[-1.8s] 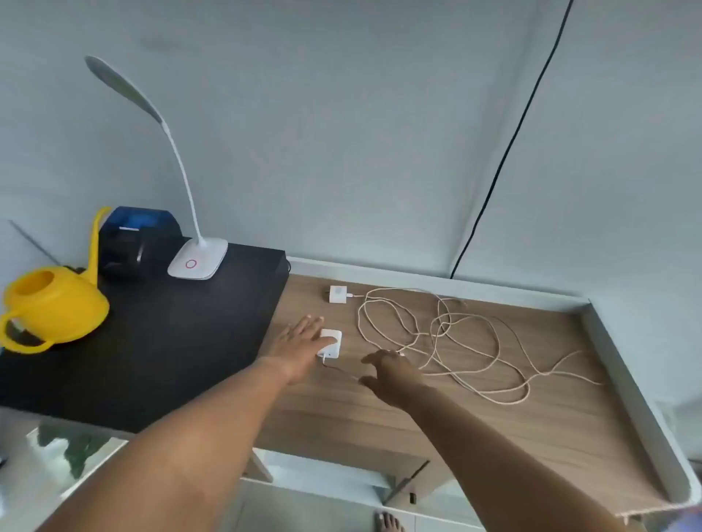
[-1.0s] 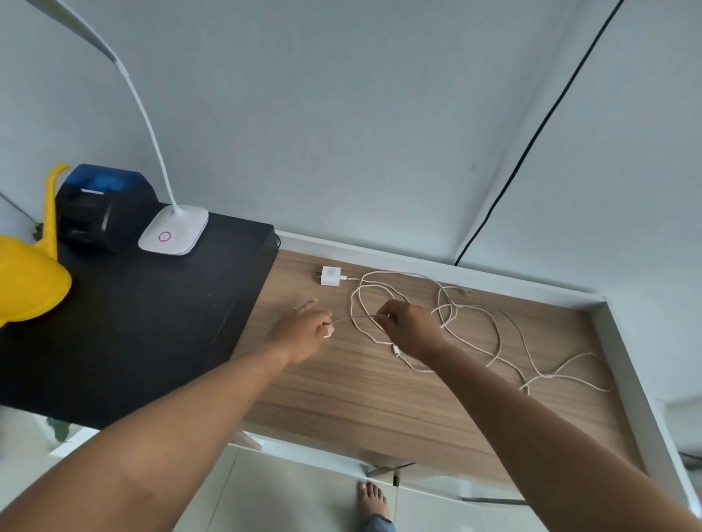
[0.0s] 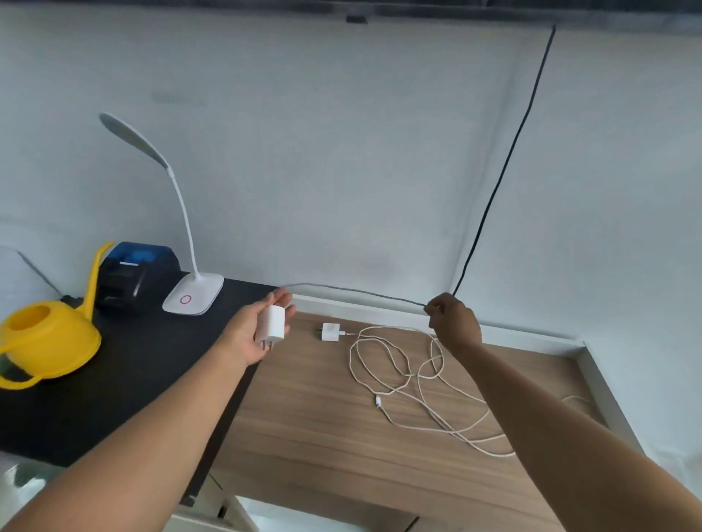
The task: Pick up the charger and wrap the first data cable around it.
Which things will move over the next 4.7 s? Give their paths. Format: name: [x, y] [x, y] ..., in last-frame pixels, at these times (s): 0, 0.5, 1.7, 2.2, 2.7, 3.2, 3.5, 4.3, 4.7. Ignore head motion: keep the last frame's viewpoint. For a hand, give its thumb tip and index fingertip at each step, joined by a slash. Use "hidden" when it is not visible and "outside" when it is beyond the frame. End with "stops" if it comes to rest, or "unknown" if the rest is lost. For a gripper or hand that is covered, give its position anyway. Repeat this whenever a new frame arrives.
large white charger: [271, 325] [313, 335] [255, 305] [285, 306] [317, 324] [273, 308] [247, 294] [302, 309] [320, 329]
long white data cable: [422, 307] [386, 337] [392, 285] [351, 303] [356, 306] [349, 274] [341, 269] [336, 300] [353, 314]
left hand: [277, 295]/[287, 291] [335, 302]/[338, 304] [267, 273]/[275, 273] [300, 271]/[304, 272] [345, 291]/[347, 297] [294, 277]/[300, 281] [258, 263]/[264, 265] [322, 278]/[325, 282] [352, 297]/[351, 305]
right hand: [430, 310]/[428, 311] [373, 320]/[360, 326] [417, 289]/[416, 291] [372, 290]/[364, 300] [352, 277]/[356, 286] [398, 274]/[394, 279] [408, 282]/[405, 286] [371, 296]/[362, 309] [368, 293]/[367, 302]

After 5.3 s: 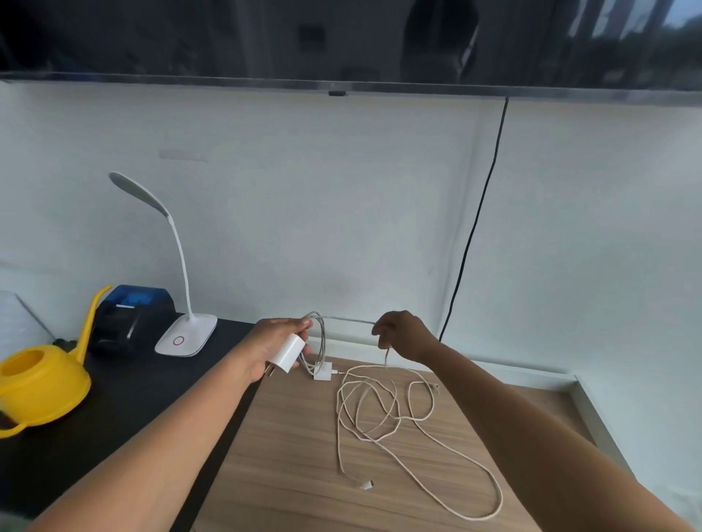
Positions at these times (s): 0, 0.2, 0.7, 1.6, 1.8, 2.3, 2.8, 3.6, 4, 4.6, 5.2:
large white charger: [287, 352] [271, 343] [234, 329] [298, 356] [301, 362] [274, 345] [243, 326] [310, 358] [304, 364] [244, 340] [248, 333]
long white data cable: [321, 338] [310, 330] [278, 313] [328, 350] [338, 356] [312, 333] [279, 310] [335, 343] [336, 355] [283, 327] [272, 319]
left hand: [315, 322]/[311, 333] [291, 312]/[294, 318] [242, 296]/[247, 303] [325, 324]/[327, 333] [333, 328]/[338, 340] [298, 313]/[303, 319] [251, 293]/[258, 296] [337, 326]/[340, 338] [340, 337]/[337, 344] [265, 308]/[269, 314] [260, 298]/[264, 304]
right hand: [392, 335]/[376, 339] [400, 322]/[388, 328] [411, 320]/[404, 324] [348, 309]/[342, 326] [337, 313]/[356, 324] [392, 314]/[387, 318] [407, 321]/[403, 325] [354, 314]/[356, 327] [370, 319]/[370, 324] [425, 321]/[416, 326] [397, 337]/[397, 340]

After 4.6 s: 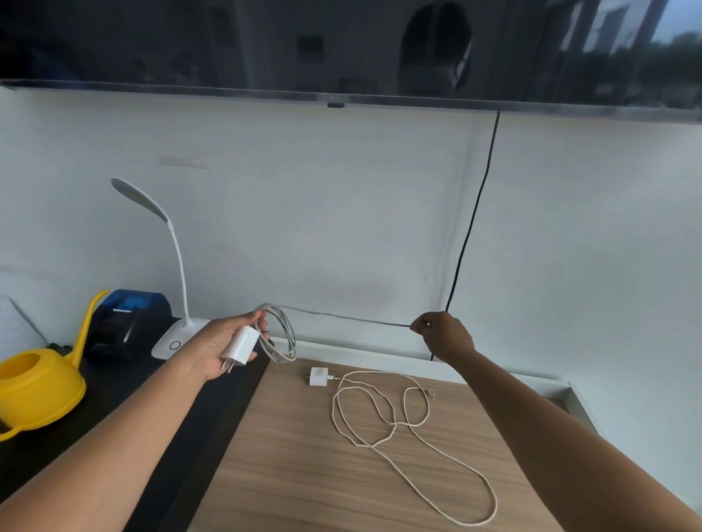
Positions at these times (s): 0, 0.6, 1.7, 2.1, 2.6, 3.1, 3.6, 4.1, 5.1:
large white charger: [241, 344] [245, 337] [296, 393] [297, 422] [313, 450] [280, 484] [283, 500] [283, 460] [289, 358]
long white data cable: [280, 331] [269, 323] [329, 380] [336, 408] [341, 425] [312, 434] [312, 459] [314, 459] [324, 447]
left hand: [262, 313]/[266, 318] [257, 303]/[261, 308] [332, 370]/[326, 376] [333, 399]/[324, 409] [339, 449]/[338, 433] [298, 443]/[296, 459] [294, 452]/[275, 445] [281, 431]/[290, 430] [285, 360]/[282, 347]
right hand: [420, 326]/[411, 331] [393, 342]/[393, 345] [356, 359]/[354, 362] [360, 395]/[352, 411] [349, 422]/[346, 422] [327, 426]/[324, 419] [328, 449]/[327, 450] [306, 424]/[299, 425] [298, 350]/[293, 353]

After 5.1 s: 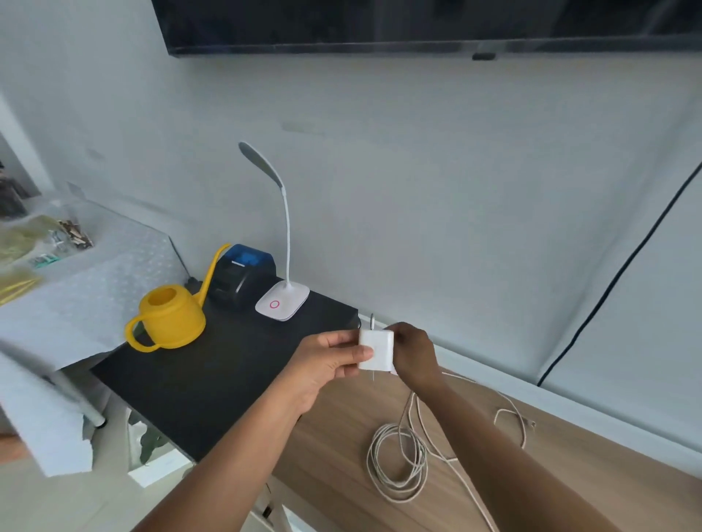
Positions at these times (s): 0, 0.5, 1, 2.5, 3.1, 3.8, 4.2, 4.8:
large white charger: [375, 350] [357, 330] [352, 328] [351, 336] [338, 331] [359, 358] [352, 340] [349, 336]
long white data cable: [397, 455] [394, 447] [393, 447] [394, 446] [387, 444] [394, 446] stops
left hand: [371, 352]/[370, 336] [356, 332]/[349, 320] [350, 333]/[345, 314] [345, 341]/[343, 326] [336, 338]/[331, 316] [355, 362]/[355, 341] [346, 344]/[350, 330] [347, 342]/[342, 330]
right hand: [385, 340]/[379, 343] [358, 363]/[355, 378] [358, 359]/[360, 374] [365, 346]/[365, 367] [350, 343]/[349, 353] [363, 321]/[371, 324] [367, 339]/[356, 344] [359, 337]/[360, 355]

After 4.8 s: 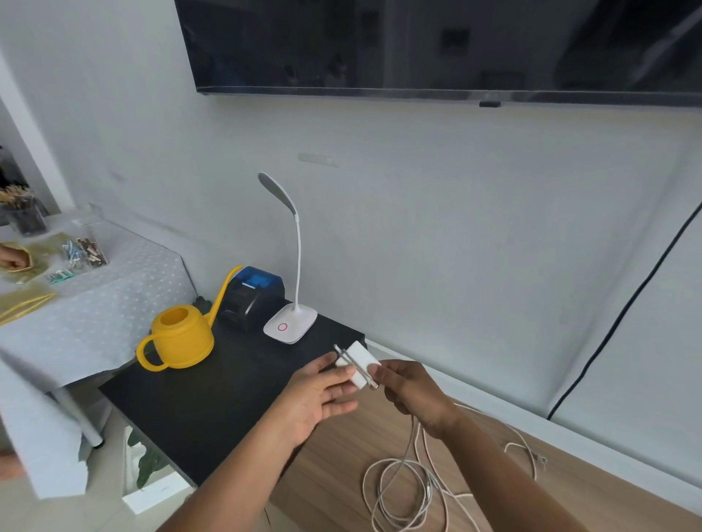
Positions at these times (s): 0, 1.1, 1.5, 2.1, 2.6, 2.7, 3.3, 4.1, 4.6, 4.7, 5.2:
large white charger: [359, 364] [364, 375] [363, 368] [371, 375] [366, 384] [365, 379] [353, 345] [366, 373] [357, 359] [355, 357] [359, 344]
long white data cable: [398, 483] [405, 482] [404, 481] [408, 482] [412, 487] [412, 486] [403, 483] [395, 468] [388, 449] [389, 446] [377, 438]
left hand: [356, 370]/[352, 358] [371, 379]/[367, 372] [369, 370]/[365, 370] [377, 376]/[373, 380] [373, 386]/[365, 380] [373, 380]/[364, 377] [357, 343]/[354, 349] [371, 371]/[366, 373] [365, 358]/[358, 359] [364, 355]/[356, 355] [362, 343]/[359, 347]
right hand: [369, 365]/[369, 384] [389, 366]/[391, 384] [387, 389]/[378, 403] [403, 385]/[395, 396] [386, 363]/[394, 376] [390, 360]/[391, 377] [372, 370]/[366, 389] [388, 346]/[382, 353] [382, 349]/[373, 360] [380, 351]/[371, 362] [373, 375]/[365, 394]

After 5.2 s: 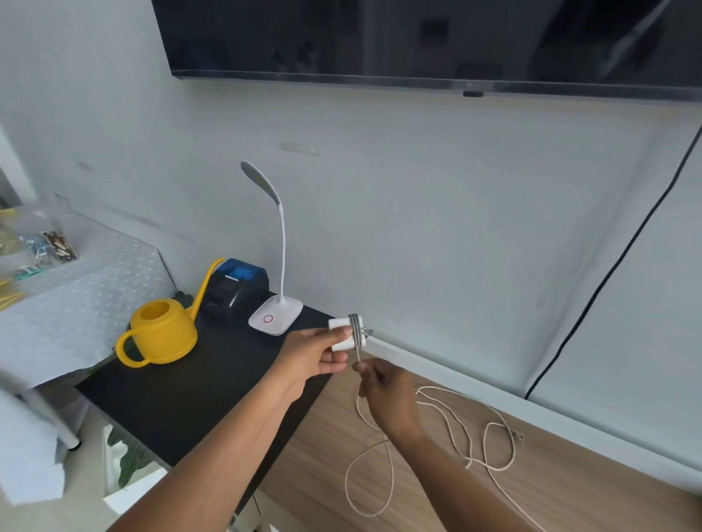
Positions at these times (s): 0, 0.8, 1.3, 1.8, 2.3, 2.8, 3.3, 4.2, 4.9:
large white charger: [347, 332] [360, 368] [345, 351] [351, 342] [366, 376] [352, 376] [345, 350] [373, 382] [346, 357]
long white data cable: [366, 422] [377, 399] [366, 387] [362, 370] [376, 388] [367, 386] [355, 362] [381, 386] [358, 359]
left hand: [350, 331]/[347, 336] [365, 364]/[360, 358] [352, 349]/[344, 349] [352, 341]/[352, 348] [364, 370]/[363, 370] [356, 373]/[345, 369] [342, 348]/[340, 353] [369, 374]/[364, 370] [347, 358]/[336, 349]
right hand: [361, 362]/[354, 380] [382, 345]/[375, 353] [368, 359]/[365, 370] [362, 373]/[358, 388] [388, 369]/[381, 377] [374, 362]/[371, 369] [360, 377]/[356, 388] [390, 367]/[378, 372] [369, 356]/[367, 370]

